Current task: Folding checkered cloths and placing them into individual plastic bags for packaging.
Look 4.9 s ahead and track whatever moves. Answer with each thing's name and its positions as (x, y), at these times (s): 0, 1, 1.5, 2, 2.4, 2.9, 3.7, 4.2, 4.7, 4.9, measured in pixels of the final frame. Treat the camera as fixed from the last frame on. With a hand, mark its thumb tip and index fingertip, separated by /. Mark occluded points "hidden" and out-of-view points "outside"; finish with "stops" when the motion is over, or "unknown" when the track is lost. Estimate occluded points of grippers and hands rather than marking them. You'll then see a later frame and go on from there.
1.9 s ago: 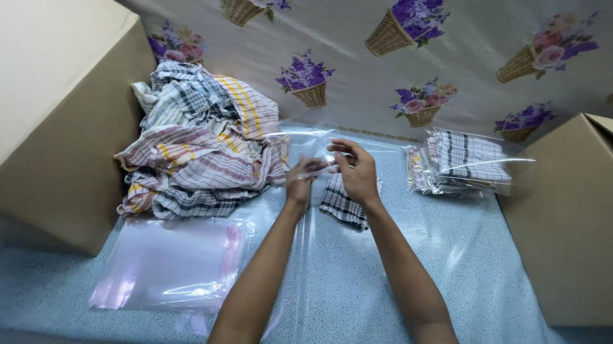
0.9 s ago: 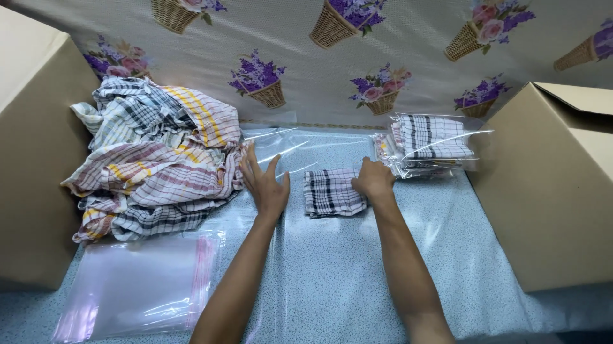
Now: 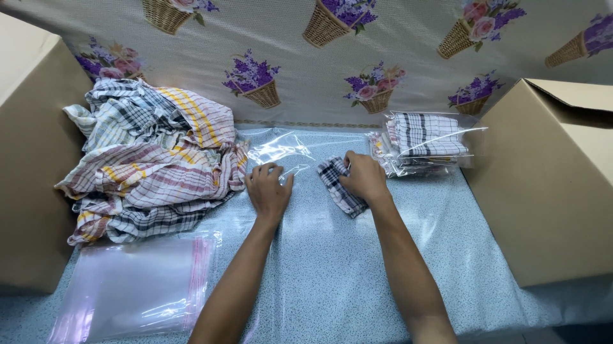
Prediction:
black and white checkered cloth: (342, 186) (332, 178) (324, 187) (320, 193) (318, 194) (321, 195) (317, 193) (316, 192) (317, 183) (312, 184)
clear plastic bag: (281, 155) (281, 155) (281, 151) (280, 152) (281, 153) (299, 147) (308, 148) (304, 150) (306, 154) (302, 156)
left hand: (289, 175)/(283, 170) (297, 176)/(296, 177) (298, 171)/(297, 173) (300, 170)/(298, 171) (301, 170)/(299, 170) (314, 174)/(303, 163) (298, 180)/(292, 164) (291, 176)/(283, 156) (301, 179)/(279, 153) (294, 177)/(284, 157)
right hand: (341, 178)/(348, 171) (335, 184)/(324, 154) (326, 186)/(318, 167) (318, 179)/(316, 167) (322, 180)/(325, 167) (327, 168)/(338, 156) (328, 160)/(334, 159) (317, 169)/(328, 154) (329, 159)/(339, 156) (322, 173)/(331, 153)

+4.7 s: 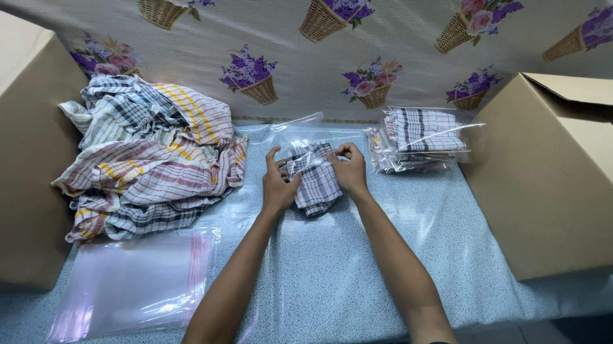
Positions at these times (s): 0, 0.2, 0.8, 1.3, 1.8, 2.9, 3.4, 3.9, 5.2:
black and white checkered cloth: (313, 178) (309, 177) (321, 169) (312, 159) (303, 139) (304, 149) (302, 160) (308, 167) (324, 163)
clear plastic bag: (303, 149) (299, 152) (319, 168) (311, 160) (303, 140) (305, 149) (303, 158) (309, 164) (325, 157)
left hand: (298, 175)/(276, 149) (291, 172)/(281, 152) (303, 162)/(299, 150) (281, 143)/(282, 141) (261, 124)/(273, 139) (294, 155)/(288, 137) (296, 161)/(289, 140) (298, 164)/(290, 146) (306, 175)/(289, 143)
right hand: (326, 155)/(336, 152) (319, 169)/(328, 148) (336, 154)/(335, 146) (350, 141)/(337, 134) (328, 139)/(328, 138) (324, 146)/(329, 125) (322, 148)/(326, 133) (334, 141)/(330, 139) (345, 144)/(345, 125)

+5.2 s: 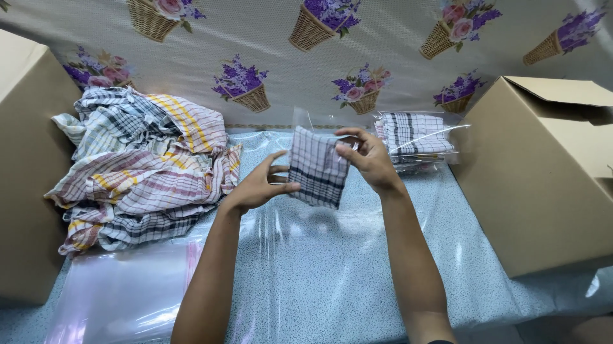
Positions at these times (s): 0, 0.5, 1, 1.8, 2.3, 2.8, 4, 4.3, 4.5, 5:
black and white checkered cloth: (318, 168) (366, 124) (419, 130) (425, 137) (426, 135) (418, 141) (418, 131) stops
clear plastic bag: (319, 162) (368, 121) (425, 130) (428, 136) (429, 134) (420, 140) (419, 131) stops
left hand: (301, 181)/(283, 150) (297, 174)/(293, 161) (289, 176)/(286, 163) (286, 175)/(285, 164) (285, 174)/(286, 164) (285, 173)/(286, 164) (284, 173)/(285, 164) (284, 173)/(285, 164) (283, 172)/(284, 164) (268, 164)/(261, 155)
right hand: (338, 149)/(337, 131) (381, 123)/(403, 106) (430, 138)/(488, 128) (440, 150)/(474, 135) (440, 142)/(455, 138) (368, 144)/(401, 135) (392, 136)/(415, 131) (393, 138)/(405, 134) (385, 133)/(393, 124) (292, 176)/(301, 161)

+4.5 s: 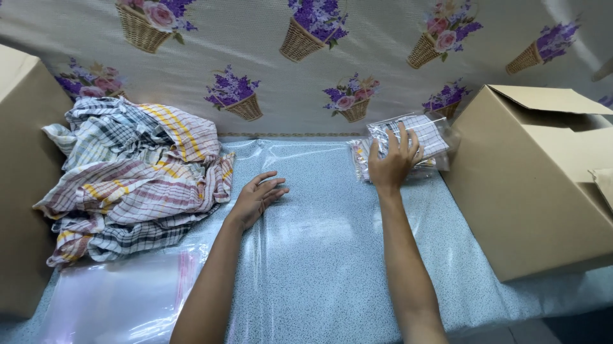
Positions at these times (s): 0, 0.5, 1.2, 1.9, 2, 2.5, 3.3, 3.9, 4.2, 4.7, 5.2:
white cloth with maroon and yellow stripes: (187, 132) (187, 132) (191, 124) (292, 152) (292, 155) (299, 151) (293, 193) (293, 190) (287, 183) (298, 174) (323, 170)
left hand: (276, 181)/(277, 173) (261, 173)/(254, 164) (227, 142)/(212, 148) (269, 140)/(262, 141) (259, 142)/(248, 144) (261, 149)/(243, 116) (272, 179)/(265, 160) (259, 161)/(261, 155) (274, 177)/(248, 153) (294, 209)/(289, 197) (295, 186)/(295, 185)
right hand: (375, 141)/(383, 132) (285, 185)/(294, 170) (287, 185)/(296, 170) (325, 160)/(329, 137) (336, 160)/(339, 136) (350, 155)/(349, 132) (326, 173)/(324, 155) (323, 176)/(319, 166) (299, 192)/(306, 181) (316, 201)/(322, 191) (368, 148)/(365, 143)

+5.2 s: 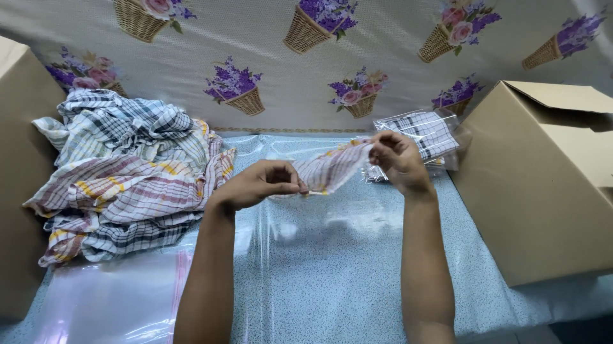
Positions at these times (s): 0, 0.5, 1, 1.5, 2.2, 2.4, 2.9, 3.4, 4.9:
white cloth with maroon and yellow stripes: (328, 169) (310, 208) (315, 194) (307, 173) (294, 217) (284, 233) (279, 226) (293, 207) (309, 200)
left hand: (297, 186)/(297, 185) (288, 157)/(283, 157) (300, 170)/(299, 156) (251, 131)/(245, 116) (256, 160)/(251, 150) (259, 157)/(257, 150) (240, 147)/(240, 145) (230, 151)/(231, 149) (312, 187)/(294, 167)
right hand: (376, 147)/(372, 141) (303, 192)/(308, 156) (320, 171)/(315, 155) (372, 163)/(363, 148) (318, 170)/(330, 144) (306, 198)/(306, 174) (306, 198)/(303, 191) (341, 166)/(334, 152) (332, 162)/(337, 146)

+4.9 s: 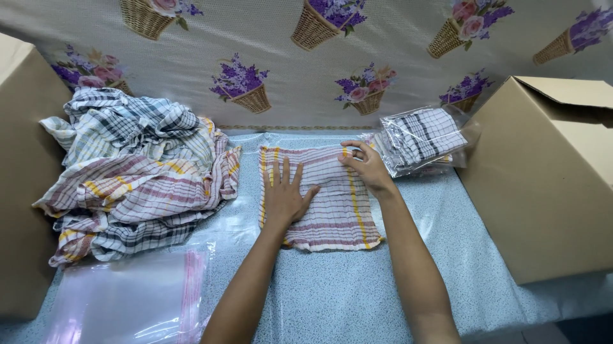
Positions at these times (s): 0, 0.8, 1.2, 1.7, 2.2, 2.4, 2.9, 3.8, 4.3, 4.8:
white cloth with maroon and yellow stripes: (316, 198) (318, 199) (317, 198) (321, 196) (322, 198) (323, 195) (318, 197) (313, 192) (319, 180) (317, 175)
right hand: (339, 160)/(344, 143) (350, 165)/(350, 152) (343, 165)/(345, 162) (359, 145)/(355, 142) (364, 150)/(370, 143) (363, 147)/(373, 144) (350, 159)/(362, 140) (313, 176)/(319, 163) (302, 201)/(297, 190) (334, 191)/(326, 169)

